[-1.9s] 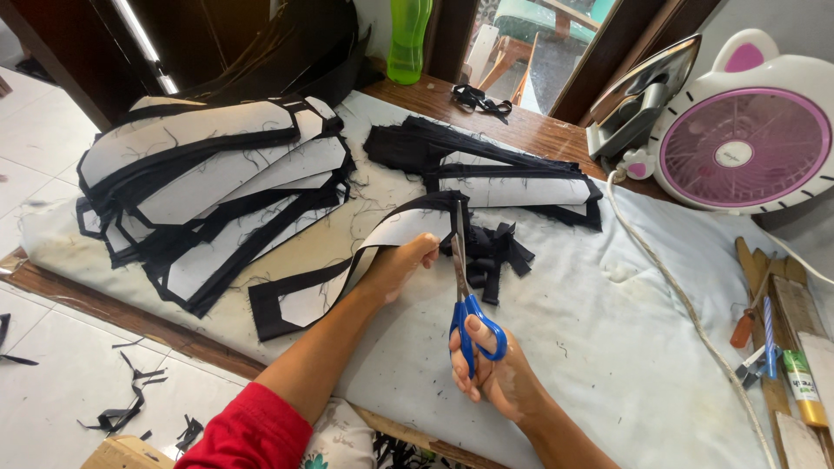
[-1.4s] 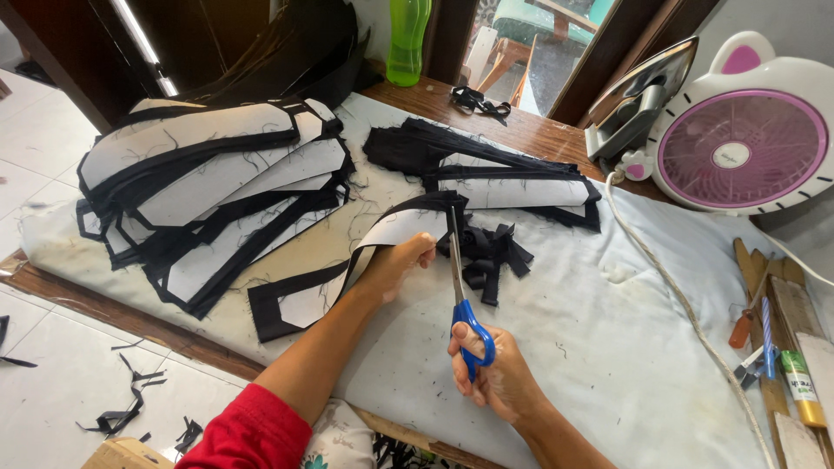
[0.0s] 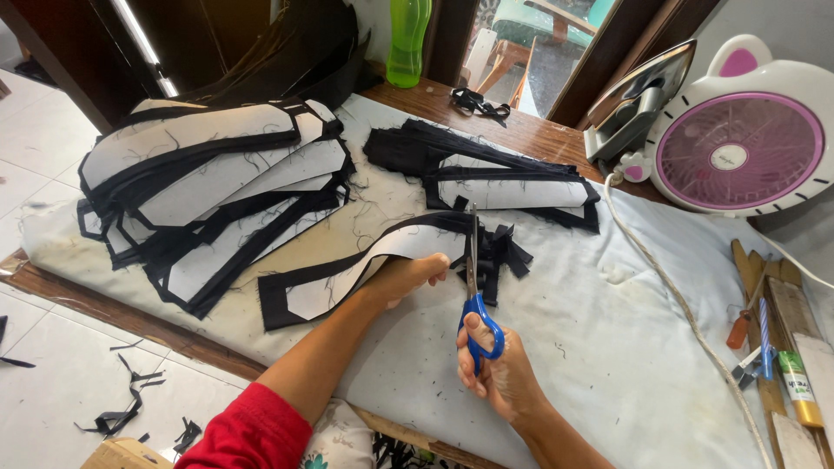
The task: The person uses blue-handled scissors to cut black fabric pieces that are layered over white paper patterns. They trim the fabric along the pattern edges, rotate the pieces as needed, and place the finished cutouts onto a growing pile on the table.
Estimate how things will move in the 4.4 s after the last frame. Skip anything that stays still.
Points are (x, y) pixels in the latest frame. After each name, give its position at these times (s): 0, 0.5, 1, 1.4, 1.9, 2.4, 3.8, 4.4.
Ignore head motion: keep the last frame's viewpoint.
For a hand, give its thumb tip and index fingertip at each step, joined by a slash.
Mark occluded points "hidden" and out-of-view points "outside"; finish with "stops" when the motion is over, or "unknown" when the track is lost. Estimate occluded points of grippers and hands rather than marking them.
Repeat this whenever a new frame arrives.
blue-handled scissors: (474, 296) (499, 281) (480, 305) (472, 312) (471, 311) (470, 312) (519, 266) (510, 265)
black fabric strip with white pattern: (365, 261) (363, 258) (343, 234) (343, 226) (342, 226) (344, 227) (324, 224) (321, 209)
left hand: (445, 261)/(440, 282) (439, 248)/(440, 263) (399, 225)/(401, 232) (396, 220)/(406, 227) (401, 221)/(410, 228) (398, 220)/(409, 226) (369, 218)/(364, 233) (332, 186)/(340, 206)
right hand: (468, 314)/(460, 345) (494, 297)/(475, 315) (491, 326)/(492, 354) (475, 338)/(489, 359) (473, 338)/(487, 358) (473, 340)/(487, 359) (511, 275)/(506, 301) (501, 278)/(498, 302)

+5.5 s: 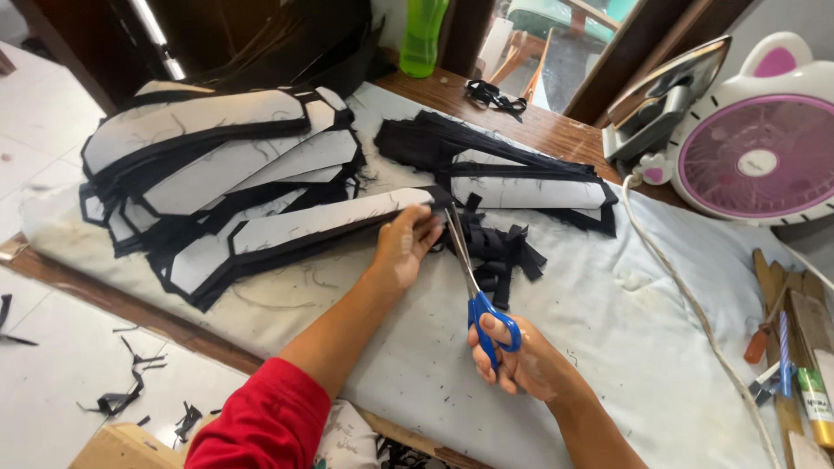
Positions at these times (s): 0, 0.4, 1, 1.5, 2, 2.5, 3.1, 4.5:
blue-handled scissors: (477, 297) (475, 298) (486, 291) (488, 289) (493, 288) (489, 293) stops
black fabric strip with white pattern: (336, 221) (338, 210) (367, 219) (368, 219) (377, 223) (370, 223) (376, 224) (376, 219)
left hand: (427, 210)/(425, 211) (411, 188)/(410, 186) (450, 206)/(456, 209) (448, 208)/(456, 208) (457, 219)/(464, 216) (451, 214)/(458, 213) (460, 219)/(466, 218) (446, 235)/(440, 252)

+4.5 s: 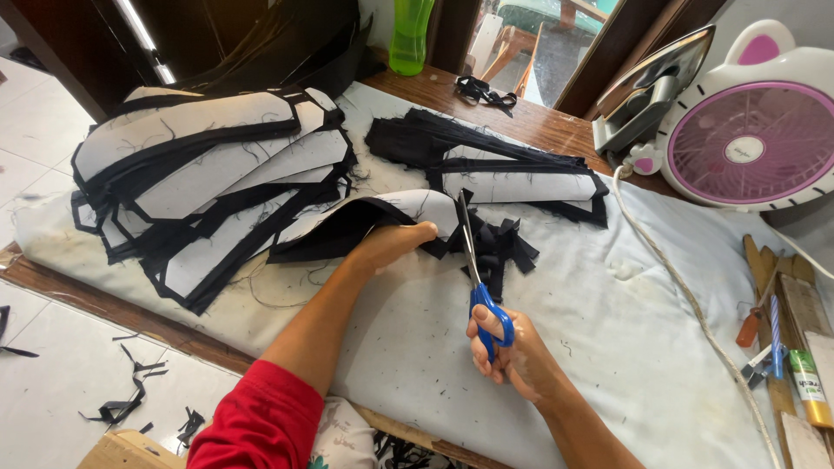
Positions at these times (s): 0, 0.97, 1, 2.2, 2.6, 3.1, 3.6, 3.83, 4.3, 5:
blue-handled scissors: (478, 288) (477, 292) (477, 292) (468, 298) (477, 289) (476, 289) (539, 266) (546, 261) (539, 257) (483, 282)
black fabric strip with white pattern: (366, 216) (361, 208) (361, 208) (345, 174) (341, 175) outside (189, 124) stops
black fabric strip with white pattern: (517, 186) (517, 186) (517, 186) (517, 186) (517, 186) (517, 186) (517, 186) (517, 186) (530, 184) (365, 196)
left hand: (436, 229)/(431, 246) (424, 225)/(425, 239) (423, 226)/(436, 242) (413, 204)/(426, 204) (411, 199)/(417, 199) outside/(223, 5) (278, 172)/(233, 204) (413, 173)/(414, 160) (464, 180)/(462, 157) (419, 195)/(424, 210)
right hand: (477, 308)/(472, 337) (466, 316)/(473, 337) (466, 316)/(473, 337) (462, 323)/(469, 343) (471, 312)/(475, 335) (471, 309)/(476, 336) (516, 270)/(511, 291) (526, 264)/(518, 289) (515, 263)/(510, 288) (482, 301)/(464, 331)

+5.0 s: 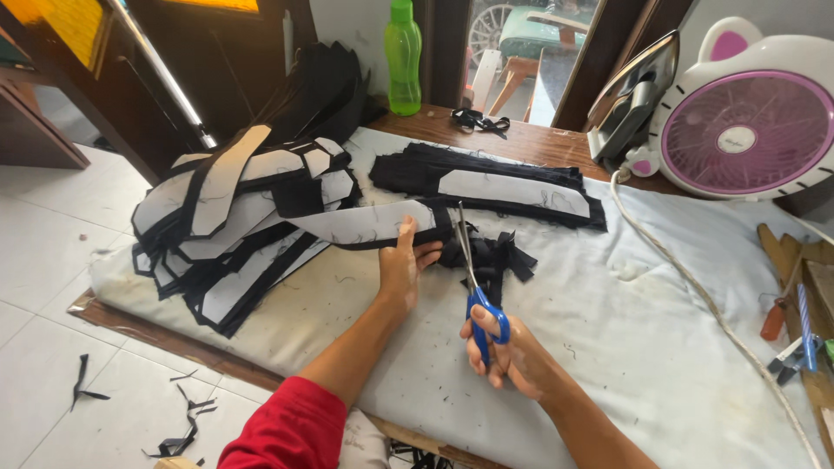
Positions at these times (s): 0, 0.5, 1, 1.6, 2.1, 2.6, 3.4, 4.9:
blue-handled scissors: (476, 290) (465, 297) (465, 301) (464, 300) (466, 301) (466, 302) (469, 298) (462, 306)
black fabric strip with white pattern: (362, 223) (355, 225) (350, 230) (354, 232) (356, 231) (361, 233) (365, 235) (349, 235)
left hand: (413, 218)/(423, 232) (406, 217)/(415, 216) (402, 216)/(411, 226) (419, 225)/(429, 229) (430, 233)/(436, 232) (435, 237)/(443, 236) (439, 241)/(447, 240) (419, 245)/(420, 251)
right hand: (474, 308)/(464, 339) (467, 315)/(462, 344) (464, 321)/(462, 347) (461, 321)/(464, 346) (462, 321)/(465, 346) (461, 323)/(467, 346) (464, 318)/(467, 343) (463, 326)/(465, 353)

